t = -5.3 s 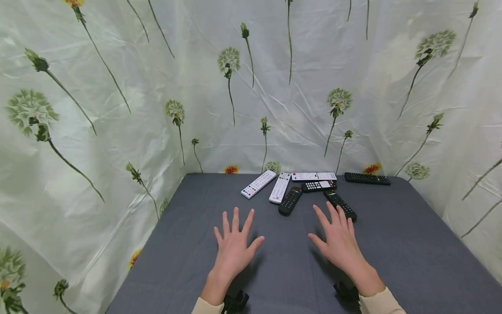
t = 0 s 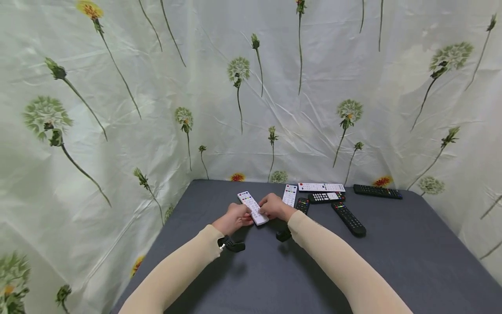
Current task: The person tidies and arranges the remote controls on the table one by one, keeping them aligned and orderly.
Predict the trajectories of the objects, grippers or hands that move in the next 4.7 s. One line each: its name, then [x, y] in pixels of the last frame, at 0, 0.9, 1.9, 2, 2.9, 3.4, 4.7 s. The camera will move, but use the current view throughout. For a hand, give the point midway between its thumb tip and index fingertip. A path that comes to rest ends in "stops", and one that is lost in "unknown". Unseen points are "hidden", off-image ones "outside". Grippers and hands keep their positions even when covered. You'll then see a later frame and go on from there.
white remote control: [253, 208] [250, 195] [222, 210] [220, 214] [215, 229] stops
left hand: [247, 213] [243, 200] [214, 212] [211, 215] [205, 229] stops
right hand: [256, 210] [253, 198] [227, 214] [225, 217] [221, 232] stops

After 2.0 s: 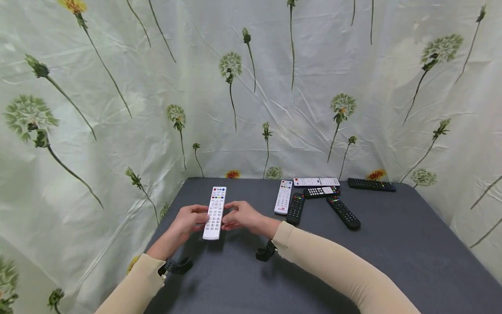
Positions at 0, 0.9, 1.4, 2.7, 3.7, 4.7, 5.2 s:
white remote control: [215, 212] [209, 226] [209, 229] [208, 230] [212, 221] stops
left hand: [206, 213] [201, 227] [201, 227] [202, 227] [228, 201] [267, 191] [271, 192]
right hand: [220, 215] [217, 230] [217, 231] [218, 231] [241, 203] [280, 189] [286, 191]

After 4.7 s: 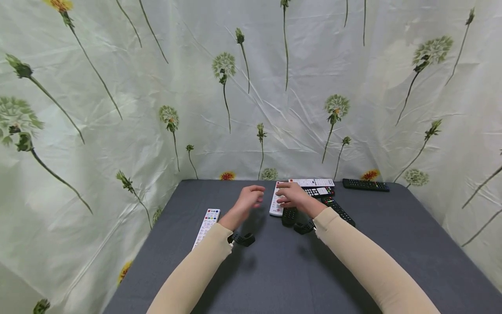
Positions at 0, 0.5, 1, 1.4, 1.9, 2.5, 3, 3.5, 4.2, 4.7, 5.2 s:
white remote control with red logo: [277, 199] [277, 199] [276, 199] [277, 198] [274, 196] [269, 196] [264, 197] [257, 200] [244, 208] [236, 217] [230, 225]
left hand: [262, 192] [266, 193] [268, 200] [270, 200] [268, 199] [262, 199] [257, 199] [249, 202] [237, 208] [228, 216] [222, 220]
right hand: [275, 191] [281, 193] [281, 198] [281, 197] [278, 196] [273, 196] [270, 196] [263, 197] [252, 204] [246, 212] [241, 219]

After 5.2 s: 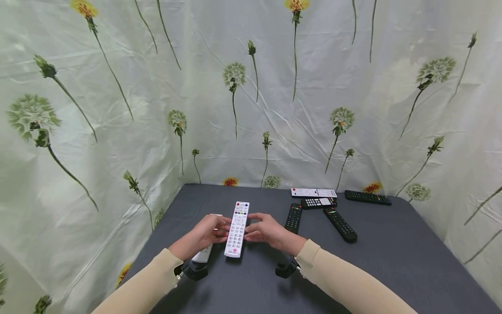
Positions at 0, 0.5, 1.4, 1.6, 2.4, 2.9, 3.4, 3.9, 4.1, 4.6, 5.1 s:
white remote control with red logo: [237, 229] [237, 235] [237, 242] stops
left hand: [226, 225] [224, 227] [220, 229] [220, 230] [220, 228] [234, 214] [255, 205] [272, 209] [276, 211] [280, 217] [287, 223]
right hand: [244, 224] [242, 231] [240, 238] [240, 238] [239, 238] [246, 228] [266, 217] [294, 207] [299, 209] [302, 214] [298, 221]

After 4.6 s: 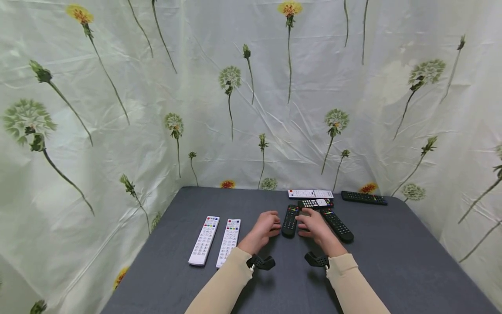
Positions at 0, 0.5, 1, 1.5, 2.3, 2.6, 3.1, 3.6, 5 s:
short black remote control: [290, 221] [291, 220] [290, 219] [287, 216] [279, 218] [273, 220] [261, 230] [251, 238] [249, 253]
left hand: [277, 219] [284, 224] [283, 224] [280, 222] [272, 219] [266, 221] [253, 226] [243, 231] [243, 235]
right hand: [299, 215] [295, 222] [293, 221] [290, 218] [284, 215] [280, 218] [268, 226] [261, 235] [260, 244]

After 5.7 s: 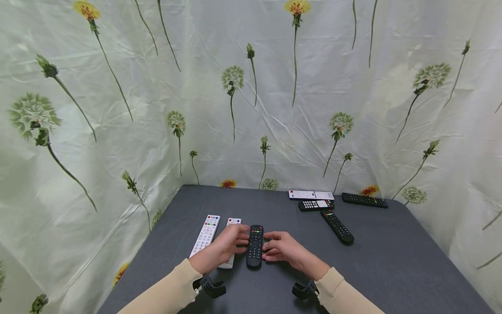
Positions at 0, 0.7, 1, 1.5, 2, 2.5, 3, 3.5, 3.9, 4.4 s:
short black remote control: [255, 246] [261, 236] stops
black remote control with white buttons: [316, 205] [316, 205] [316, 205] [316, 205] [316, 204] [316, 206] [312, 209] [312, 210] [309, 212] [307, 214]
left hand: [246, 231] [263, 214] [276, 208] [292, 201] [296, 198] [298, 205] [303, 211] stops
right hand: [262, 243] [282, 225] [298, 217] [311, 215] [315, 213] [316, 213] [313, 213] [317, 215] [313, 214] [310, 216]

